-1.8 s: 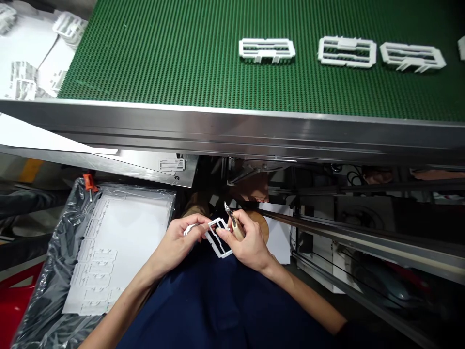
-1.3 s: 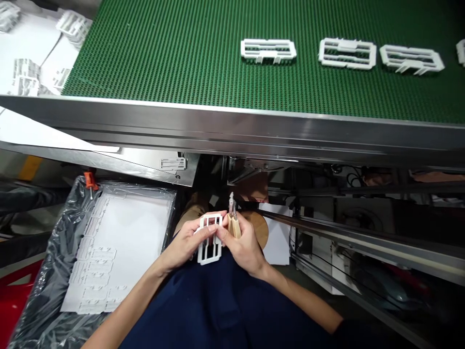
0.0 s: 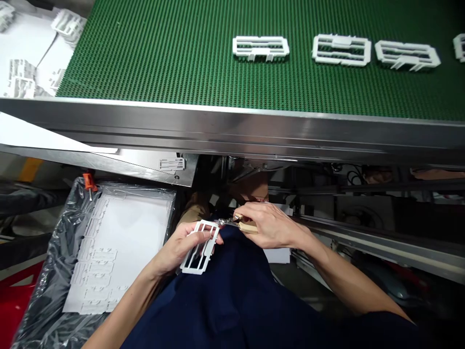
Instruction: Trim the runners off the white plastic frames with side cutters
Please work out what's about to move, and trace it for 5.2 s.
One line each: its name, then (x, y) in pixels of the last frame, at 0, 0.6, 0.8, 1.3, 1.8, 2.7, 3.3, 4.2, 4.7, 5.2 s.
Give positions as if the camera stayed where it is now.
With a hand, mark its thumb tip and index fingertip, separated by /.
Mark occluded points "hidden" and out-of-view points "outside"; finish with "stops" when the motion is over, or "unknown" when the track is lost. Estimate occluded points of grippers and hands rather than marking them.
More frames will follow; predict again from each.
side cutters with tan handles: (238, 224) (239, 225) (238, 224) (236, 209) (221, 220) (248, 212) (254, 214) (319, 210) (317, 217) (315, 225)
bunch of white plastic frames: (200, 247) (201, 248) (201, 247) (203, 226) (197, 231) (167, 112) (222, 86) (272, 63) hidden hidden
white plastic frame: (260, 47) (260, 47) (260, 47) (260, 47) (260, 47) (260, 47) (256, 12) (277, 201) (279, 211) (281, 221)
left hand: (213, 232)/(221, 237) (215, 234)/(221, 240) (214, 233)/(221, 234) (197, 202)/(212, 202) (187, 197)/(205, 203) (217, 113)/(221, 125) (246, 15)/(228, 12) (280, 72)/(273, 77) unknown
right hand: (245, 228)/(241, 223) (248, 227)/(246, 227) (246, 224)/(246, 225) (218, 228)/(227, 223) (209, 236)/(216, 232) (241, 213)/(240, 211) (245, 214)/(245, 210) (295, 206)/(295, 204) unknown

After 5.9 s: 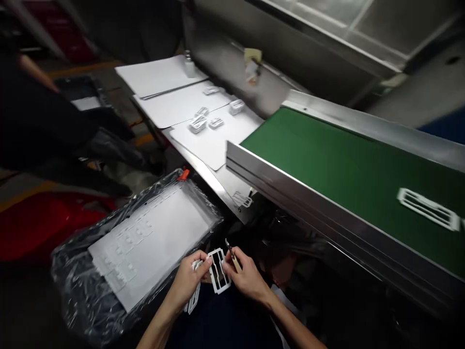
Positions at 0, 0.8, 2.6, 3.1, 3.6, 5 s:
side cutters with tan handles: (233, 258) (215, 184) hidden hidden hidden hidden
bunch of white plastic frames: (194, 289) (125, 280) hidden hidden hidden hidden
white plastic frame: (219, 269) (125, 277) hidden hidden hidden hidden
left hand: (213, 257)/(208, 267) (122, 273)/(124, 277) unknown
right hand: (225, 262)/(226, 261) (196, 189)/(205, 181) unknown

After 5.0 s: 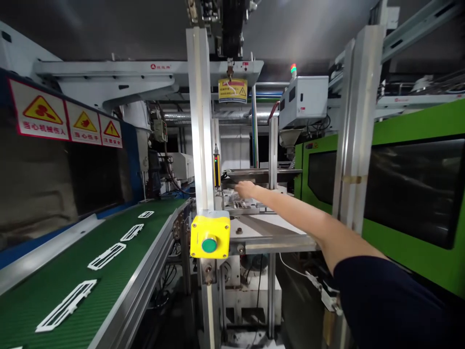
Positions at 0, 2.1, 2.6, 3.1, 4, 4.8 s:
right hand: (234, 197)/(235, 192) outside unknown

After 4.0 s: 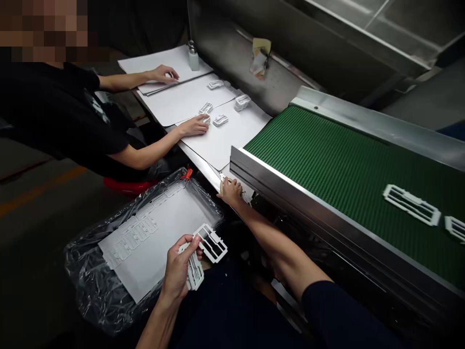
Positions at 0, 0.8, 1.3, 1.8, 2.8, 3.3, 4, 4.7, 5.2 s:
side cutters with tan handles: (227, 181) (263, 236) (289, 268) (285, 280) (301, 319) (299, 308) (305, 291) (306, 309) (303, 309)
bunch of white plastic frames: (193, 269) (213, 259) (229, 241) (240, 258) (252, 287) (247, 286) (250, 298) (254, 304) (252, 304)
white plastic frame: (211, 243) (233, 240) (254, 266) (253, 281) (265, 320) (261, 318) (264, 312) (260, 306) (257, 305)
left hand: (201, 237)/(198, 243) (224, 231)/(222, 237) (249, 246)/(246, 246) (259, 265)/(255, 268) (267, 295)/(266, 304) (269, 289)/(263, 296) (271, 300)/(273, 286) (269, 275)/(274, 284) (267, 277)/(271, 285)
right hand: (219, 194)/(227, 179) (249, 241)/(251, 237) (267, 272)/(269, 264) (264, 284)/(265, 277) (301, 325)/(290, 302) (300, 306)/(300, 308) (278, 288)/(281, 288) (295, 309)/(292, 292) (293, 306)/(291, 299)

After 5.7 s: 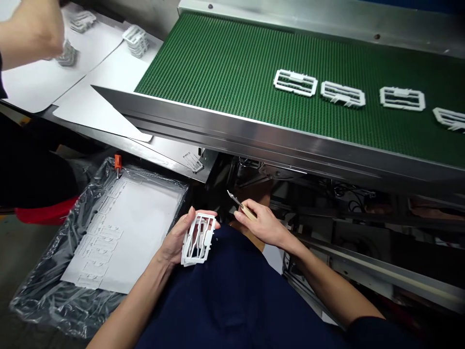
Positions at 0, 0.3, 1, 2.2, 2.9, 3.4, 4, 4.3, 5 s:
side cutters with tan handles: (242, 207) (241, 206) (214, 205) (233, 213) (230, 212) (237, 209) (235, 210) (233, 212) (240, 206)
bunch of white plastic frames: (195, 239) (196, 238) (199, 244) (193, 221) (194, 221) (193, 221) (193, 222) (193, 223) (196, 223)
white plastic frame: (201, 237) (203, 235) (204, 239) (201, 215) (202, 215) (202, 213) (201, 214) (202, 215) (226, 210)
left hand: (197, 209)/(214, 215) (196, 206)/(213, 211) (210, 211)/(221, 222) (189, 192)/(206, 192) (186, 192)/(204, 190) (186, 191)/(203, 189) (186, 193)/(202, 191) (185, 195)/(200, 192) (187, 188)/(208, 194)
right hand: (237, 213)/(242, 217) (232, 215)/(236, 216) (221, 215)/(215, 212) (221, 223)/(223, 222) (217, 226)/(220, 224) (225, 218)/(225, 215) (222, 219)/(224, 218) (219, 223)/(224, 221) (238, 207)/(226, 215)

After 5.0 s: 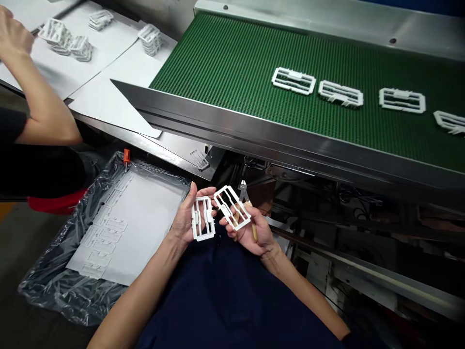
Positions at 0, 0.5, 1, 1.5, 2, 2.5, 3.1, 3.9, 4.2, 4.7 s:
side cutters with tan handles: (246, 204) (239, 206) (225, 209) (323, 46) (327, 1) (264, 174) (265, 187) (262, 186) (260, 191) (256, 199)
bunch of white plastic frames: (203, 218) (211, 220) (209, 215) (212, 222) (201, 215) (201, 212) (198, 217) (197, 219) (194, 219) (190, 216)
white plastic frame: (232, 207) (226, 209) (212, 213) hidden hidden hidden hidden hidden hidden hidden
white plastic frame: (294, 81) (294, 81) (294, 81) (294, 81) (296, 63) (233, 203) (234, 206) (230, 206) (229, 209) (225, 212)
left hand: (195, 184)/(215, 191) (217, 194)/(218, 201) (212, 192)/(213, 190) (221, 208)/(220, 209) (212, 186)/(215, 197) (220, 187)/(217, 189) (215, 197)/(213, 201) (215, 198)/(210, 202) (213, 200)/(207, 207) (209, 199)/(206, 206)
right hand: (244, 205)/(232, 212) (236, 207)/(229, 216) (218, 216)/(220, 214) (313, 82)/(317, 81) (303, 54)/(311, 41) (250, 186)/(251, 189) (249, 202)/(256, 197) (254, 193)/(253, 200) (245, 207)/(251, 202) (242, 213)/(247, 209)

